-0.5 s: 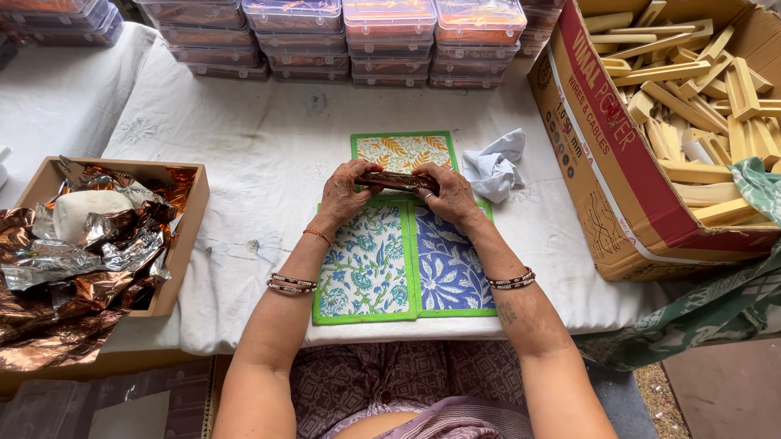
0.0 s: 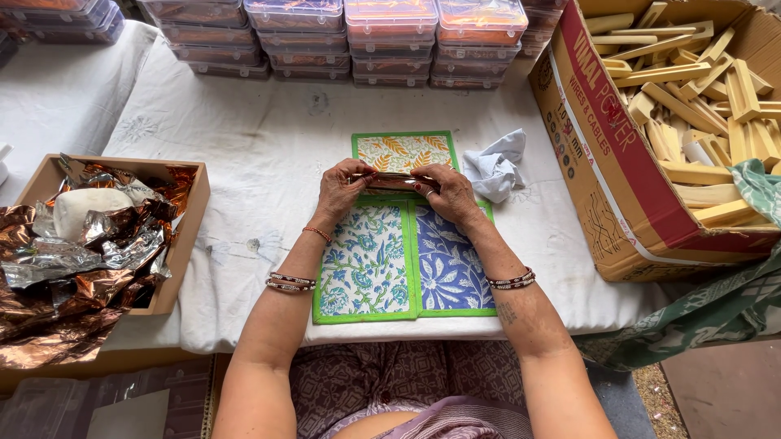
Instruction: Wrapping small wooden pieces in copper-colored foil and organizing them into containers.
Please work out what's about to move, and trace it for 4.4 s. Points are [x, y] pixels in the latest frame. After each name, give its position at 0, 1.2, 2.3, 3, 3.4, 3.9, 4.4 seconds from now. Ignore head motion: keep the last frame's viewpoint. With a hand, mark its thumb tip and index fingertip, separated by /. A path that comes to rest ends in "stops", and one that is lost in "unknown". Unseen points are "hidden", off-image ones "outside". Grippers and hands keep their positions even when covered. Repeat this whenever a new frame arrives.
copper foil-wrapped wooden piece: [395, 182] [401, 182] [536, 142] [539, 142] [542, 156] stops
crumpled light blue cloth: [493, 167] [493, 167] [493, 167] [493, 167] [492, 160] [492, 150] [493, 150]
left hand: [372, 177]/[373, 171] [384, 193]/[389, 176] [377, 182]/[380, 167] [376, 182]/[379, 172] [378, 184]/[381, 174] stops
right hand: [416, 187]/[413, 172] [415, 194]/[412, 171] [536, 163]/[551, 161] [538, 158]/[549, 154] [491, 152]/[498, 149] [462, 168]/[472, 160] [461, 170]/[471, 161]

